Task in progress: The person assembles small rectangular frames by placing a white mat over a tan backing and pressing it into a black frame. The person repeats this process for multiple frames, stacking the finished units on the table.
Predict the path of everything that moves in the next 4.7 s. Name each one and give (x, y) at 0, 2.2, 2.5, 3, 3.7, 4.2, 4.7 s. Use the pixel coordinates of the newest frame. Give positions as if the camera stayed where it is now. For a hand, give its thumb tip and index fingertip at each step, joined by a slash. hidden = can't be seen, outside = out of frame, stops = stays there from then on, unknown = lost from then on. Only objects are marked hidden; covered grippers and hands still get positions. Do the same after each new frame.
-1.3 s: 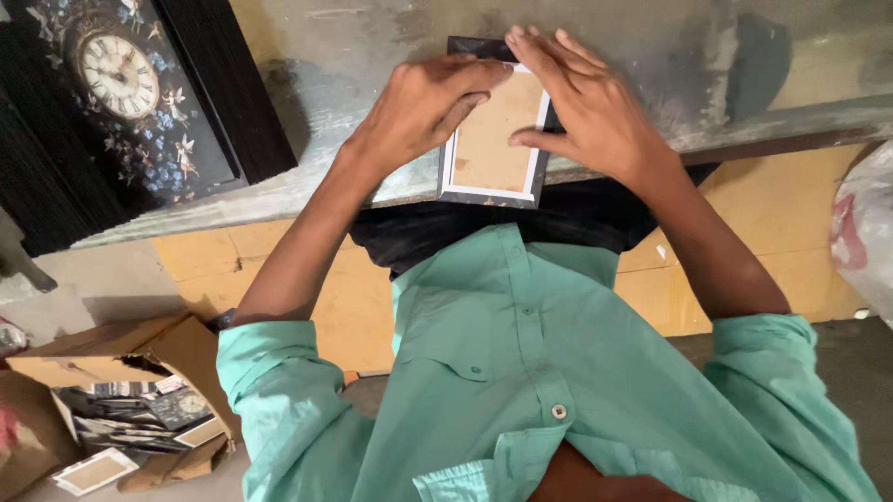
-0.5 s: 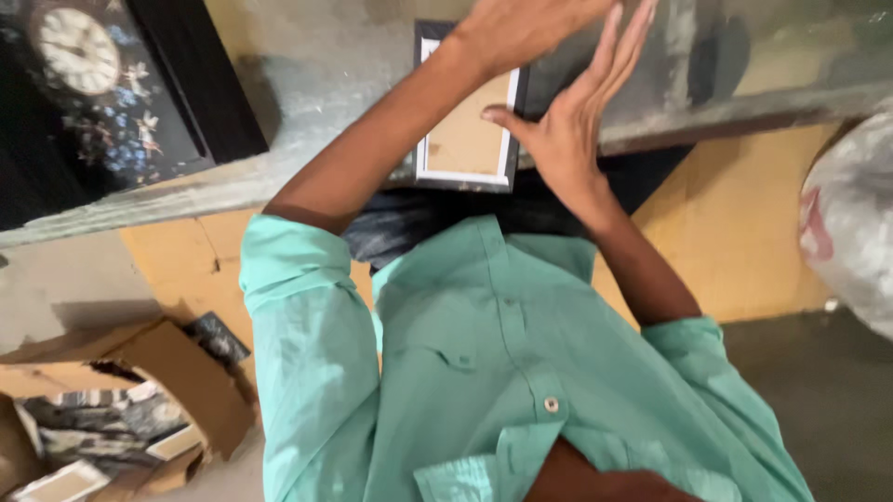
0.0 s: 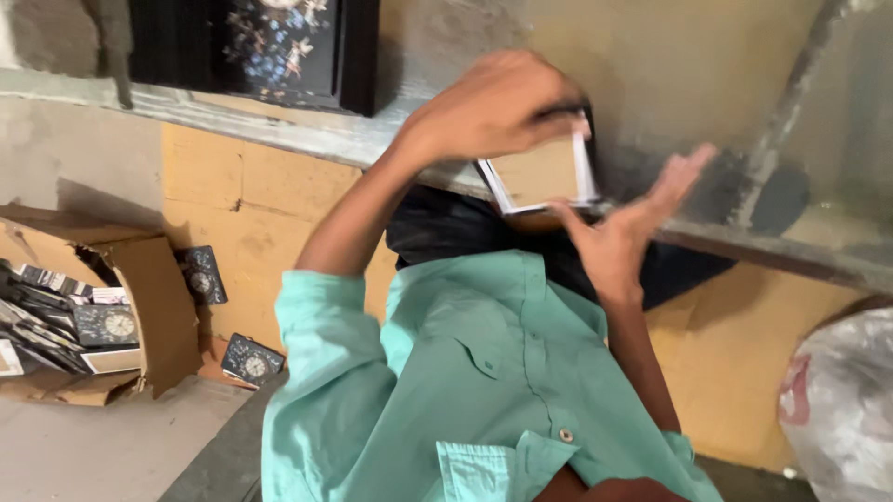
tan board wrapped in black clock-print paper: (539, 165) (274, 5) stops
right hand: (558, 205)/(704, 170) (625, 173)/(662, 152) (625, 174)/(661, 154) (628, 174)/(661, 155) outside outside outside

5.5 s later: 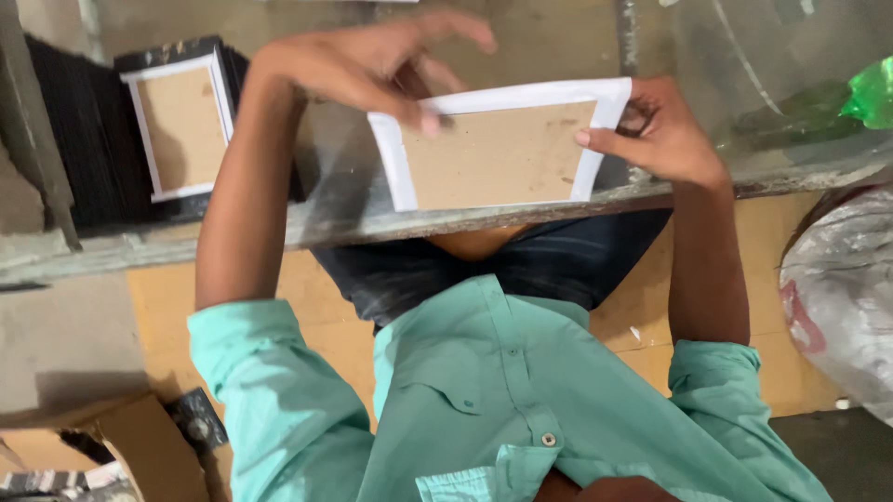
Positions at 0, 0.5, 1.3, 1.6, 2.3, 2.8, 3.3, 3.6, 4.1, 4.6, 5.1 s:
tan board wrapped in black clock-print paper: (500, 151) (509, 176) (517, 159) (520, 150) (510, 142) (574, 170) (542, 161) (559, 140) (550, 141) (551, 131) (555, 168)
left hand: (429, 112)/(470, 51) (471, 165)/(511, 130) (477, 152)/(511, 122) (497, 150)/(512, 116) (498, 113)/(481, 77) (500, 159)/(536, 111) (499, 134)/(540, 103) (506, 132)/(538, 94) (473, 147)/(498, 124) (537, 94)/(507, 107) (523, 103)/(540, 118)
right hand: (587, 139)/(582, 111) (555, 159)/(553, 129) (540, 148)/(543, 121) (527, 166)/(578, 91) (474, 187)/(557, 103) (577, 188)/(580, 162) (578, 146)/(579, 116) (591, 122)/(587, 103) (557, 166)/(609, 99) (519, 190)/(627, 107) (617, 99)/(599, 106)

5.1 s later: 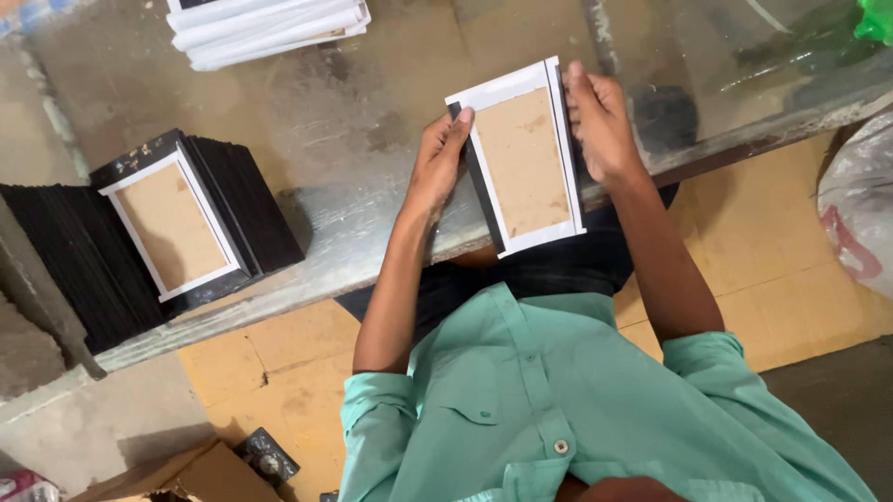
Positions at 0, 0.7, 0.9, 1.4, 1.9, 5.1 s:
tan board wrapped in black clock-print paper: (519, 160) (506, 162) (498, 161) (486, 180) (491, 175) (492, 138)
left hand: (464, 107)/(490, 114) (451, 94)/(468, 102) (454, 92)/(468, 90) (467, 142)/(462, 92) (470, 149)/(468, 105) unknown
right hand: (564, 72)/(549, 83) (546, 72)/(539, 81) (534, 84)/(534, 82) (515, 118)/(511, 105) (524, 111)/(517, 89) (482, 202)/(566, 102)

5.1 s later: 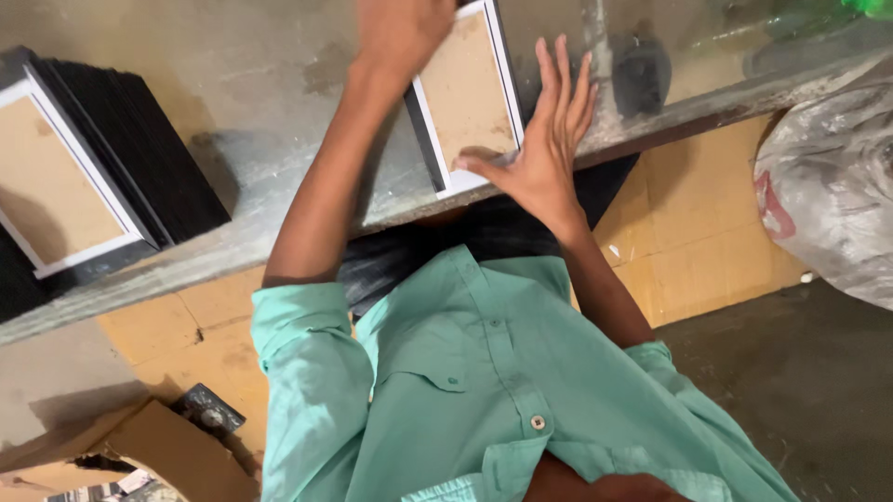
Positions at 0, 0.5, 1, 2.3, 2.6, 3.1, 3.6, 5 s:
tan board wrapped in black clock-print paper: (466, 92) (522, 78) (496, 119) (482, 149) (478, 147) (476, 148) (474, 150) (463, 138)
right hand: (454, 164)/(548, 54) (564, 114)/(577, 60) (587, 62)/(562, 96) (510, 77)/(506, 60) (513, 73)/(508, 63) (509, 76)/(507, 66) (503, 81)/(496, 64) (485, 68)/(480, 60)

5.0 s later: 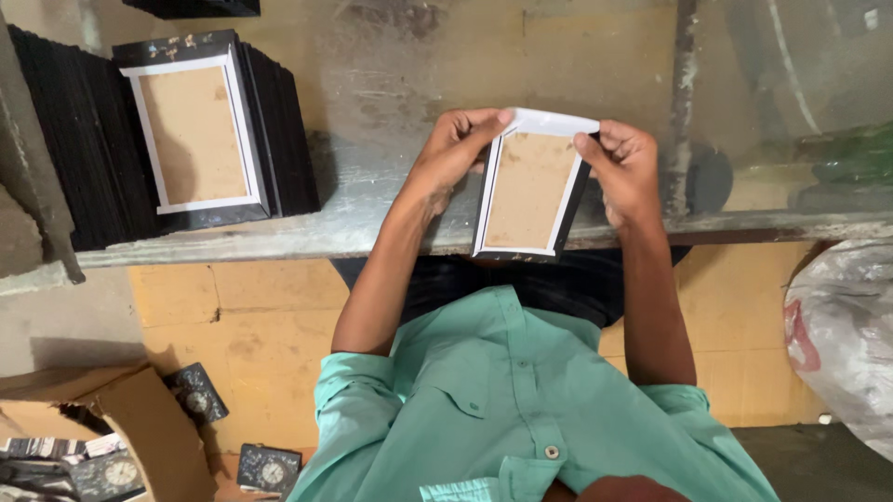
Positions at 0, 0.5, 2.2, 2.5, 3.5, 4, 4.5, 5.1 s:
tan board wrapped in black clock-print paper: (530, 188) (531, 184) (516, 188) (504, 197) (162, 167) (202, 136) stops
tan board wrapped in black clock-print paper: hidden hidden hidden hidden hidden hidden outside (483, 185)
left hand: (511, 121)/(520, 129) (513, 124)/(521, 125) (566, 89)/(574, 65) (588, 100)/(621, 73) (275, 198)/(212, 151) unknown
right hand: (576, 135)/(572, 128) (571, 135)/(568, 117) (515, 183)/(583, 122) (502, 187)/(603, 133) (543, 200)/(605, 163) (549, 184)/(590, 154) (552, 176)/(606, 141) (528, 166)/(528, 146)

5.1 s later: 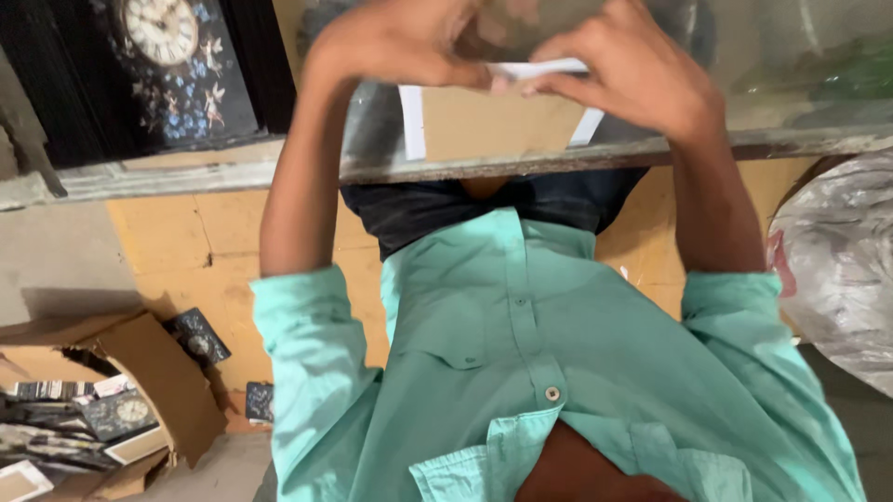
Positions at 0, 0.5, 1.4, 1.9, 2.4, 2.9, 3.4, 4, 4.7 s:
tan board wrapped in black clock-print paper: (500, 117) (511, 75) (498, 85) (538, 104) (552, 130) (560, 96) (557, 99) (560, 74) (553, 116)
right hand: (547, 93)/(546, 72) (556, 47)/(561, 41) (490, 112)/(584, 21) (568, 147)/(575, 81) (566, 139)/(579, 81) (609, 76)/(613, 51) (583, 110)/(649, 43) (611, 107)/(675, 55) (626, 16)/(612, 33)

